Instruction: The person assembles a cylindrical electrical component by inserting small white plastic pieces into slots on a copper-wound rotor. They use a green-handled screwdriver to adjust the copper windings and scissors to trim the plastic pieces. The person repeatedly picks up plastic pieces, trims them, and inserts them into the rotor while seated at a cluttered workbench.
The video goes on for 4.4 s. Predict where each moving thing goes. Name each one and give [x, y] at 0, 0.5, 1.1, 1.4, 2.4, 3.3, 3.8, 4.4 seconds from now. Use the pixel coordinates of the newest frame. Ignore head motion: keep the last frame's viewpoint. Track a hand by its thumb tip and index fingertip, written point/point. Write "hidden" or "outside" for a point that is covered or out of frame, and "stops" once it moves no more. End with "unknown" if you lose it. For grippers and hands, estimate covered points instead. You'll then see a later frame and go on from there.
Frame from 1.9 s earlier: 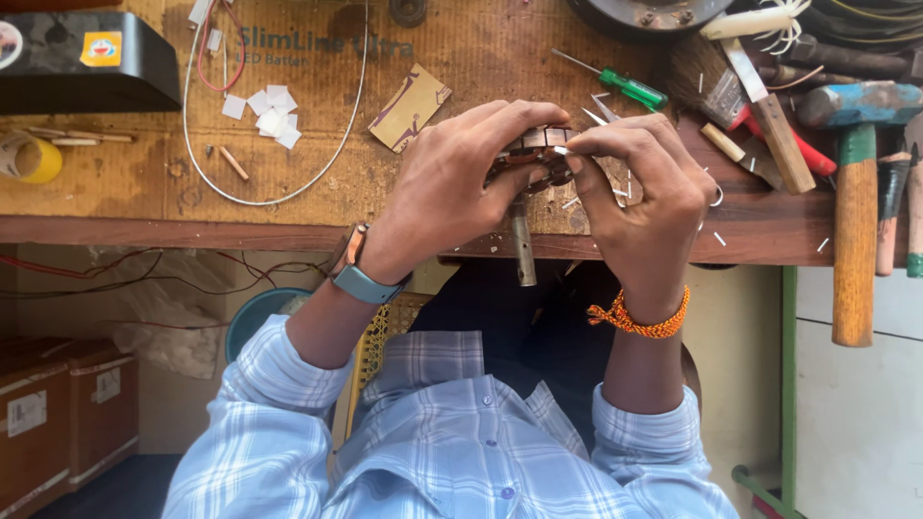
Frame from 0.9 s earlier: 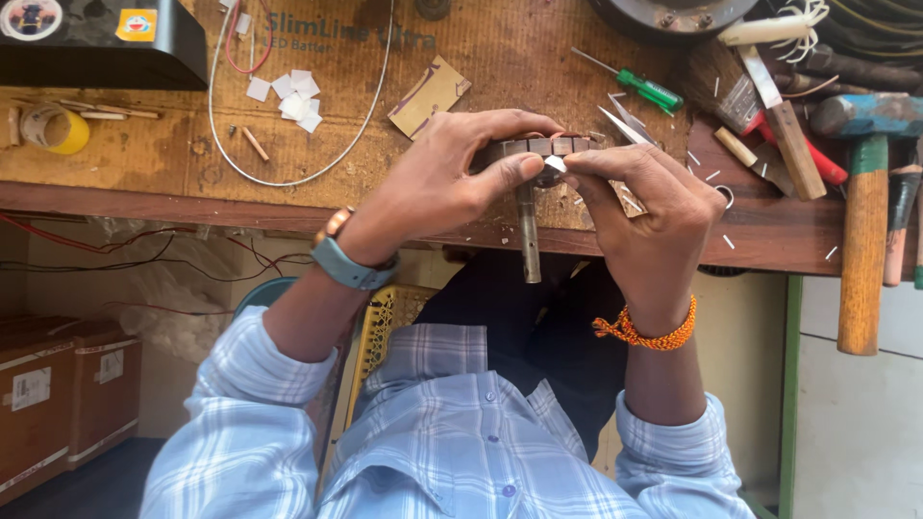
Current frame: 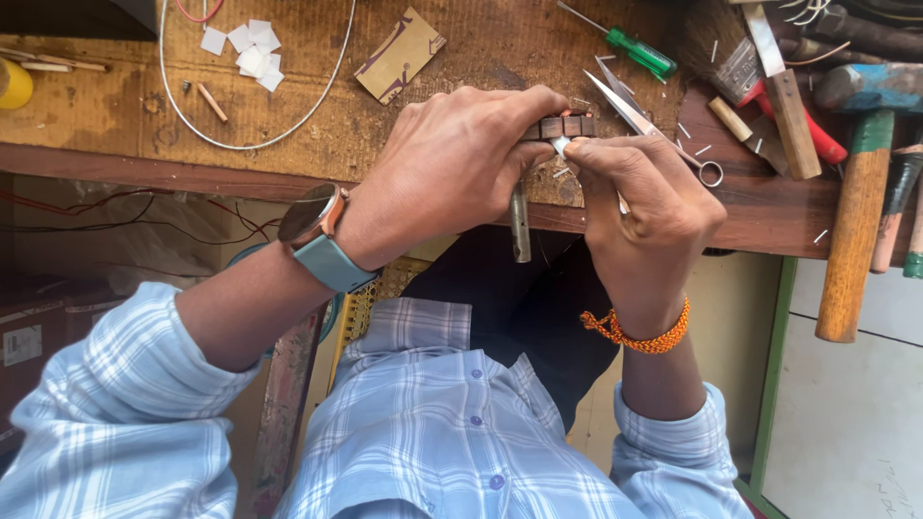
copper-wound rotor with metal shaft: [554, 130] [551, 115] [547, 120] [543, 125] [526, 169] [514, 128] [503, 131] [509, 161]
small white plastic piece: [561, 146] [555, 127] [551, 139] [544, 145] [521, 190] [529, 148] [523, 150] [527, 181]
left hand: [531, 151]/[554, 105] [542, 135]/[555, 91] [532, 151]/[541, 101] [522, 154]/[541, 99] [507, 199]/[540, 145] [511, 155]/[515, 110] [516, 171]/[503, 105] [519, 188]/[500, 134]
right hand: [580, 150]/[578, 142] [569, 133]/[571, 120] [572, 144]/[580, 133] [554, 151]/[575, 136] [529, 184]/[558, 172] [526, 154]/[540, 84] [520, 160]/[539, 94] [527, 186]/[544, 125]

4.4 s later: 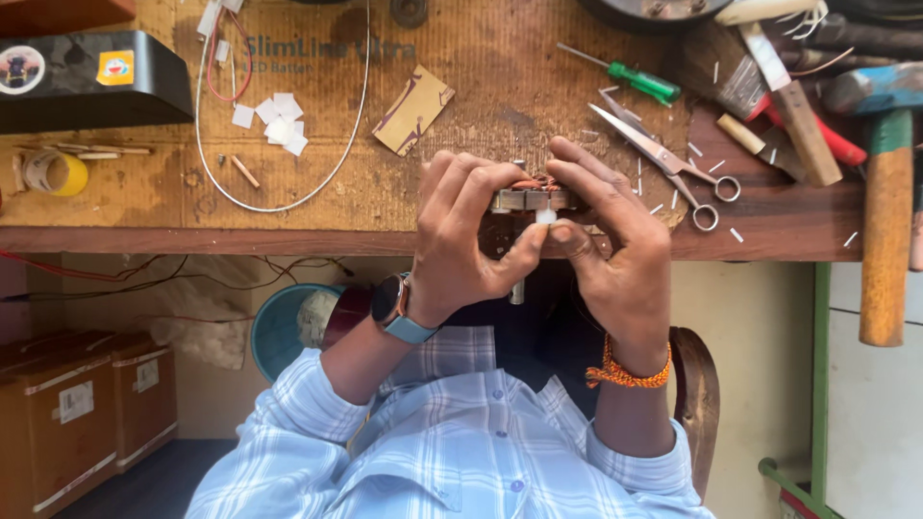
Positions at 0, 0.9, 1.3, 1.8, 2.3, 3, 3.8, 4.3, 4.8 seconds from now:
copper-wound rotor with metal shaft: [526, 199] [517, 203] [520, 205] [520, 224] [529, 213] [531, 215] [518, 212] [522, 205] [534, 139]
left hand: [538, 222]/[515, 174] [545, 224]/[504, 182] [546, 227]/[503, 188] [545, 269]/[511, 225] [554, 240]/[524, 200] [544, 261]/[514, 208] [536, 253]/[504, 215] [512, 232]/[497, 180] [501, 163]/[521, 124]
right hand: [546, 222]/[557, 161] [536, 213]/[545, 162] [534, 212]/[545, 169] [532, 259]/[551, 211] [555, 229]/[566, 189] [549, 245]/[575, 201] [540, 238]/[551, 202] [535, 213]/[560, 172] [618, 132]/[631, 83]

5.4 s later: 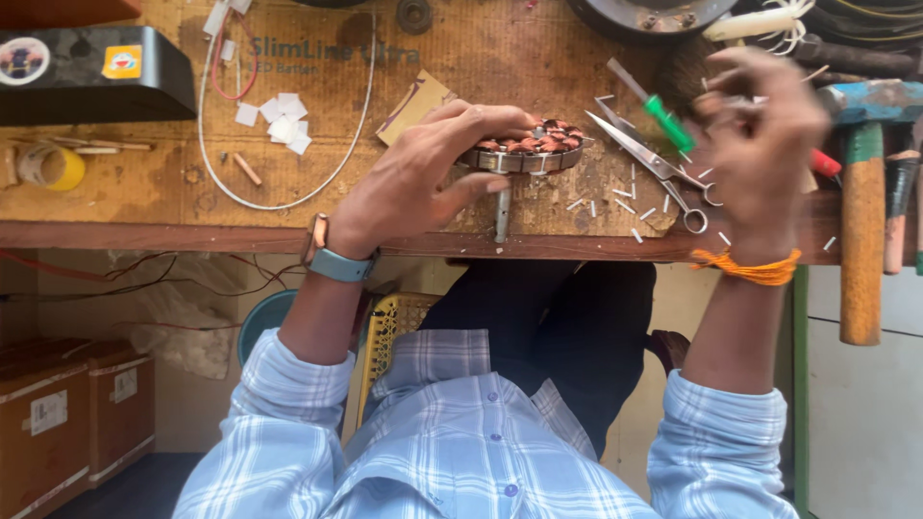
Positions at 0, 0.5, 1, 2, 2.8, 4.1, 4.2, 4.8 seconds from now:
copper-wound rotor with metal shaft: [522, 148] [533, 143] [530, 141] [545, 150] [552, 151] [543, 153] stops
green-handled screwdriver: [666, 123] [647, 133] [785, 181] [788, 215] [703, 171] [668, 143] [662, 171] [706, 223]
left hand: [506, 189]/[525, 113] [526, 179]/[513, 117] [519, 169]/[513, 133] [542, 203]/[554, 129] [547, 207]/[561, 135] [549, 196]/[569, 135] [546, 195]/[567, 135] [533, 198]/[562, 136]
right hand: [697, 102]/[709, 67] [653, 120]/[664, 118] [769, 174]/[806, 163] [748, 227]/[728, 198] [664, 175]/[663, 146] [606, 143]/[618, 130] [617, 158]/[617, 140] [651, 206]/[650, 184]

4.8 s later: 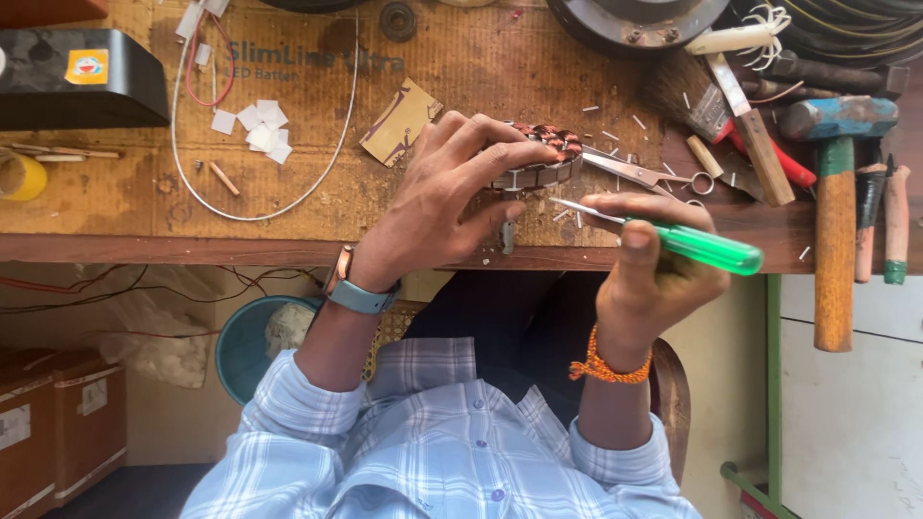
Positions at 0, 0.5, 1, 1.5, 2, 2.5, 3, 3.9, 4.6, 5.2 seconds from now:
copper-wound rotor with metal shaft: [531, 159] [542, 162] [537, 158] [536, 153] [539, 155] [537, 156] [529, 160] [512, 163] stops
green-handled screwdriver: [692, 242] [642, 225] [610, 262] [685, 248] [734, 248] [584, 220] [542, 236] [730, 295] [683, 234] [672, 223]
left hand: [519, 209]/[548, 149] [540, 203]/[546, 152] [540, 194]/[539, 149] [508, 170]/[529, 126] [512, 176]/[547, 138] [519, 190]/[553, 150] [531, 210]/[516, 156] [519, 217]/[522, 136] [521, 210]/[525, 133] [524, 226]/[537, 147]
right hand: [637, 221]/[635, 198] [582, 205]/[594, 185] [564, 232]/[568, 211] [660, 229]/[634, 206] [718, 234]/[683, 223] [547, 208]/[552, 201] [527, 221]/[530, 219] [714, 301]/[690, 257] [656, 230]/[641, 201] [651, 230]/[621, 202]

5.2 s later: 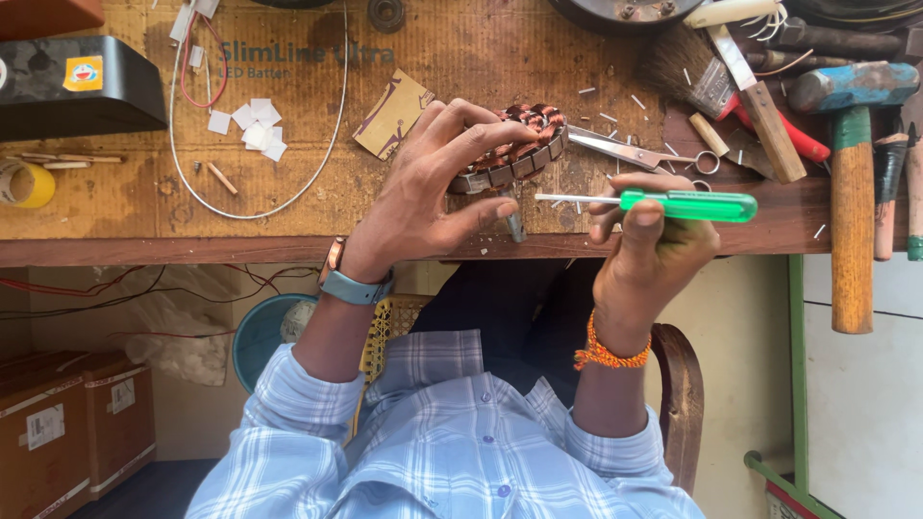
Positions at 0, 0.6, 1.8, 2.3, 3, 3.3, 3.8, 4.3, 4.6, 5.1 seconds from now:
copper-wound rotor with metal shaft: [511, 150] [512, 149] [509, 148] [529, 155] [533, 152] [538, 155] [541, 153] stops
green-handled screwdriver: [672, 205] [654, 192] [678, 108] [692, 123] [661, 183] [705, 215] [655, 215] [634, 255] [654, 221] [645, 235]
small pale wooden block: [708, 134] [708, 134] hidden [699, 161] [708, 154] stops
left hand: [519, 213]/[529, 132] [517, 213]/[534, 128] [498, 205]/[504, 137] [477, 172]/[523, 127] [523, 205]/[542, 98] [535, 198]/[554, 127] [550, 182]/[558, 132] [545, 189]/[570, 136] [549, 193]/[570, 136] [546, 188]/[568, 129]
right hand: [648, 211]/[620, 185] [597, 178]/[599, 174] [683, 139]/[674, 123] [726, 150]/[730, 117] [639, 179]/[664, 151] [643, 189]/[674, 169] [586, 185]/[636, 167] [577, 211]/[610, 204] [587, 194]/[617, 185] [576, 199]/[603, 193]

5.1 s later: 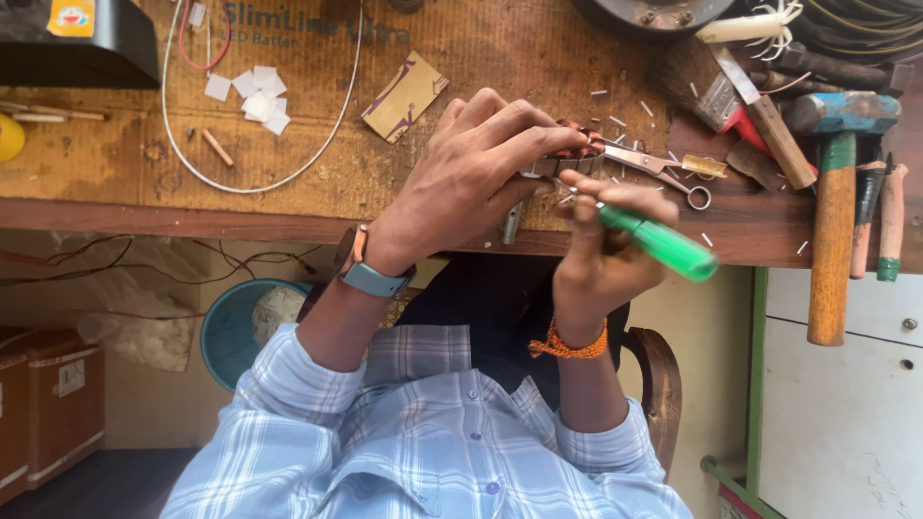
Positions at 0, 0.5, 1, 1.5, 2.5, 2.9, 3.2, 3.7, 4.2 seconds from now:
copper-wound rotor with metal shaft: [557, 150] [559, 154] [560, 153] [549, 145] [537, 137] [548, 134] [546, 134] [543, 132] [538, 127]
green-handled screwdriver: [649, 238] [622, 262] [642, 265] [655, 114] stops
left hand: [553, 186]/[582, 128] [552, 181]/[584, 129] [553, 184]/[588, 127] [532, 165]/[563, 126] [534, 162]/[573, 94] [536, 168]/[571, 121] [540, 177]/[575, 107] [566, 160]/[560, 109] [547, 154]/[544, 112]
right hand: [584, 198]/[610, 194] [563, 203]/[587, 205] [577, 204]/[594, 203] [688, 131]/[693, 109] [572, 179]/[555, 168] [585, 194]/[584, 182] [553, 181]/[548, 158] [581, 195]/[575, 179] [595, 187]/[590, 170]

